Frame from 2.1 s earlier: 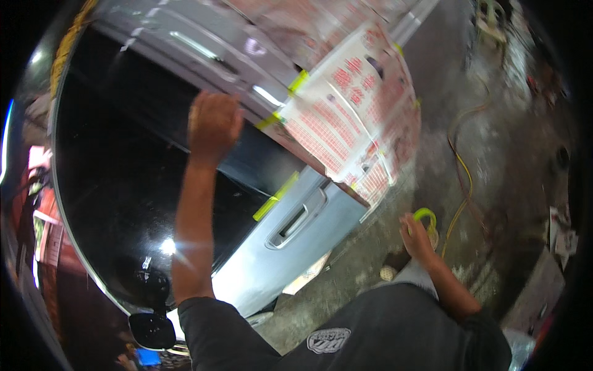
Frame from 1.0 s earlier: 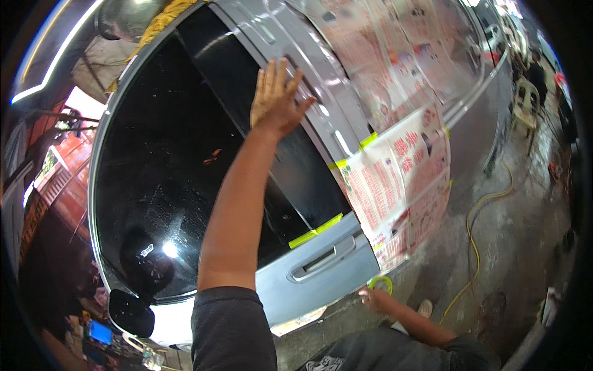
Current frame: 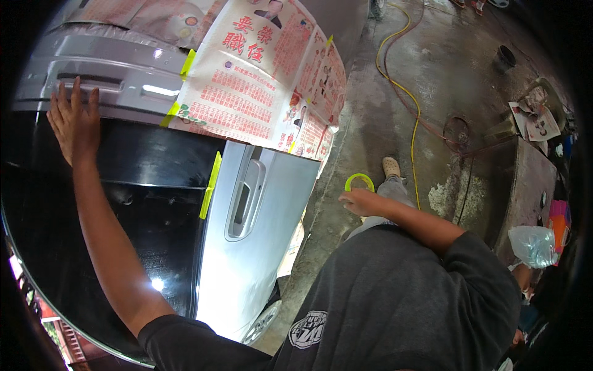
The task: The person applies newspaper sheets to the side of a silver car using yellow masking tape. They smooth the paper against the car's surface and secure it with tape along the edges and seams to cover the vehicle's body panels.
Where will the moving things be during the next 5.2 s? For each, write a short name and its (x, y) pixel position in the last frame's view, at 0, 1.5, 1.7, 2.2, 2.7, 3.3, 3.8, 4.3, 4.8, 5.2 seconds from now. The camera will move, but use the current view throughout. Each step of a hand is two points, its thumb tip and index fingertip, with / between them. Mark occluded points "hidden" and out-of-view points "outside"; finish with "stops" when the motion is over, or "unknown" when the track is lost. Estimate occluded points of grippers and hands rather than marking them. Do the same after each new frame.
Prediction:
yellow masking tape roll: (359, 185) (369, 170) (365, 167) (359, 177) (334, 205) (354, 177) (400, 146) (411, 152) (385, 167) (358, 189)
left hand: (93, 93)/(75, 79) (413, 346)/(440, 309) (413, 320)/(428, 277) (377, 263)/(378, 238) (344, 270)/(350, 246) (348, 233)/(353, 224) (362, 200)/(356, 195) (368, 196)/(363, 189) (343, 211)/(343, 204) (331, 215)/(334, 214)
right hand: (346, 207)/(341, 201) (363, 194)/(354, 185) (359, 189)/(350, 182) (361, 197)/(353, 193) (339, 215)/(331, 210) (356, 196)/(358, 193) (392, 163)/(390, 162) (402, 165)/(402, 166) (376, 182)/(376, 180) (361, 196)/(352, 176)

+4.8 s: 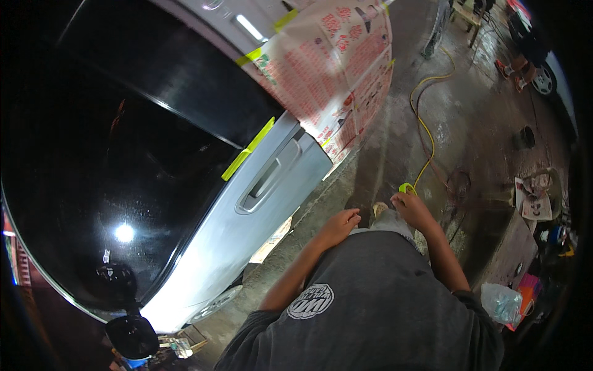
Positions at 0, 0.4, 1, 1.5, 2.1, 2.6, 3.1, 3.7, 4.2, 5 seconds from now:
yellow masking tape roll: (408, 192) (379, 203) (357, 191) (358, 187) (426, 190) (480, 191) (512, 176) (526, 197) (527, 232) (543, 189)
newspaper with portraits and round emblem: (535, 199) (535, 199) (535, 199) (535, 199) (535, 199) (535, 199) (535, 199) (535, 199) (535, 202) (540, 164)
left hand: (358, 218)/(357, 212) (347, 219)/(347, 218) (329, 259)/(339, 241) (314, 252)/(322, 242) (348, 217)/(353, 209) (436, 181)/(435, 176) (482, 145)/(478, 146) (493, 104)/(489, 107) (516, 123)/(511, 124) (545, 150)/(542, 150)
right hand: (395, 202)/(395, 201) (379, 210)/(377, 190) (358, 210)/(358, 182) (358, 209)/(357, 193) (426, 187)/(431, 169) (485, 178)/(481, 176) (520, 168)/(515, 167) (534, 188)/(531, 194) (533, 219)/(531, 227) (541, 176)/(543, 178)

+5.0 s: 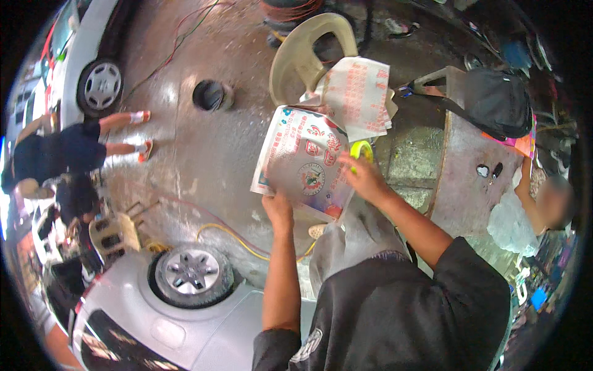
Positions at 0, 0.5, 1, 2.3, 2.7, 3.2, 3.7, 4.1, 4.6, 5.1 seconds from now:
yellow masking tape roll: (361, 154) (306, 260) (245, 310) (223, 363) (221, 364) (219, 366) hidden hidden hidden (181, 342)
newspaper with portraits and round emblem: (304, 160) (263, 247) (228, 294) (258, 352) (245, 361) (239, 358) outside outside outside (208, 349)
left hand: (282, 179)/(281, 175) (232, 269)/(231, 260) (235, 310)/(238, 301) outside/(235, 369) (244, 364)/outside (252, 365)/(246, 369) outside outside outside (208, 349)/(199, 347)
right hand: (342, 173)/(339, 159) (313, 283)/(285, 280) (263, 318)/(256, 321) (238, 366)/(237, 362) (218, 367)/(218, 365) (228, 368)/(232, 367) outside/(189, 369) outside/(179, 370) (190, 360)/(188, 354) (203, 357)/(184, 340)

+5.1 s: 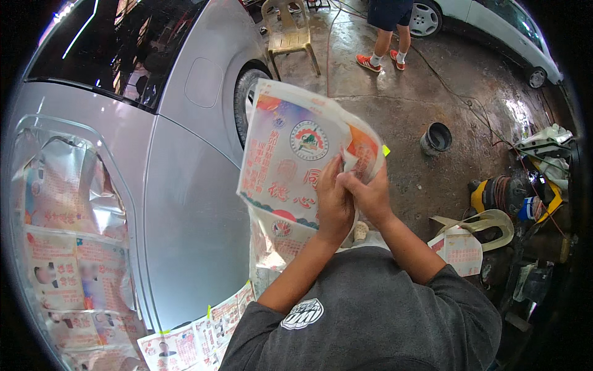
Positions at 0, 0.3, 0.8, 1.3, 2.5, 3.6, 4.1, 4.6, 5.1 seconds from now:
yellow masking tape roll: (385, 150) (396, 145) hidden hidden (446, 294) hidden (483, 300) (473, 282) (446, 263)
newspaper with portraits and round emblem: (301, 167) (334, 144) (366, 152) (391, 206) (437, 255) (464, 272) (460, 253) stops
newspaper sheet with red text and gold border: (459, 252) (459, 252) (459, 252) hidden (463, 253) (494, 302) (461, 285) (456, 258) (425, 226)
left hand: (353, 182)/(350, 167) (369, 182)/(368, 158) (304, 149)/(303, 131) (315, 231)/(320, 193) (408, 246)/(412, 246) (473, 253)/(474, 255) (443, 234)/(439, 235) (440, 223)/(435, 238) (404, 209)/(403, 209)
right hand: (344, 174)/(360, 145) (354, 162)/(370, 136) (420, 140)/(423, 122) (435, 195)/(428, 190) (452, 278)/(450, 280) (495, 314)/(501, 317) (478, 295)/(484, 294) (469, 276)/(469, 273) (438, 266)/(439, 259)

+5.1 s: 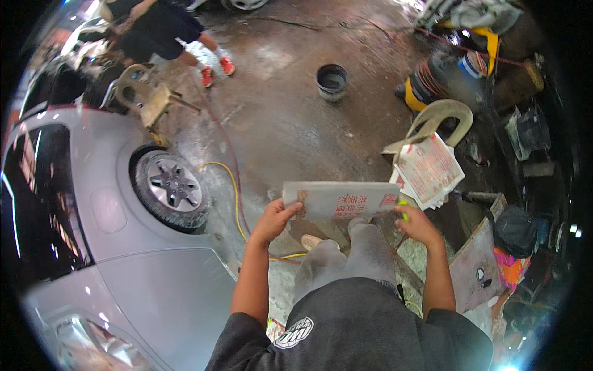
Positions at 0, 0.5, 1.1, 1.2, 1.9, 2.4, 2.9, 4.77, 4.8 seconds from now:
yellow masking tape roll: (404, 211) (254, 230) (293, 174) (301, 164) (253, 230) (230, 213) (194, 183) (237, 242) (237, 242)
newspaper sheet with red text and gold border: (341, 200) (246, 265) (247, 255) (263, 253) (234, 256) (245, 243) (186, 248) (207, 260) (208, 260)
left hand: (300, 205)/(305, 202) (228, 277)/(229, 269) (202, 279)/(207, 267) (203, 272)/(209, 261) (226, 253)/(235, 240) (237, 254)/(235, 248) (260, 260)/(247, 254) (228, 266)/(233, 260) (228, 266)/(232, 260)
right hand: (396, 221)/(393, 211) (264, 257)/(259, 244) (282, 197)/(276, 191) (290, 177)/(286, 169) (256, 264)/(242, 247) (259, 229)/(255, 226) (221, 218)/(201, 218) (233, 277)/(225, 259) (234, 277)/(226, 260)

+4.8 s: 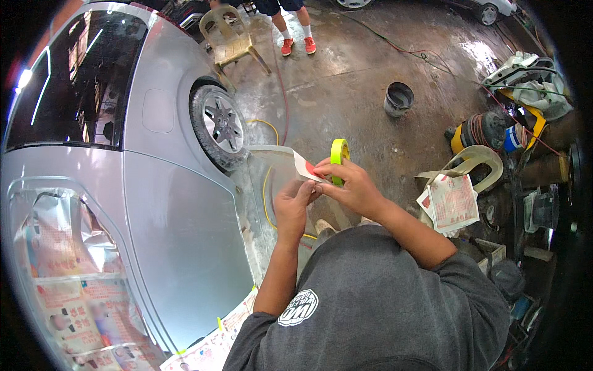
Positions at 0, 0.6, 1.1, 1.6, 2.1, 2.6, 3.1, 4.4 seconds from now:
yellow masking tape roll: (339, 158) (333, 159) (334, 161) (337, 162) (336, 162) (334, 169) stops
newspaper sheet with red text and gold border: (296, 167) (288, 176) (291, 173) (291, 175) (286, 178) (287, 191) (284, 194) (289, 192)
left hand: (309, 181)/(314, 178) (303, 184)/(303, 173) (305, 188)/(303, 182) (309, 190)/(307, 183) (312, 191)/(307, 185) (285, 191)/(304, 189) (289, 191)/(305, 189) (302, 190)/(318, 190)
right hand: (319, 188)/(318, 171) (320, 185)/(316, 177) (319, 191)/(313, 181) (322, 192)/(318, 181) (322, 193)/(317, 185) (324, 206)/(320, 198) (325, 209)/(320, 196) (329, 200)/(324, 192)

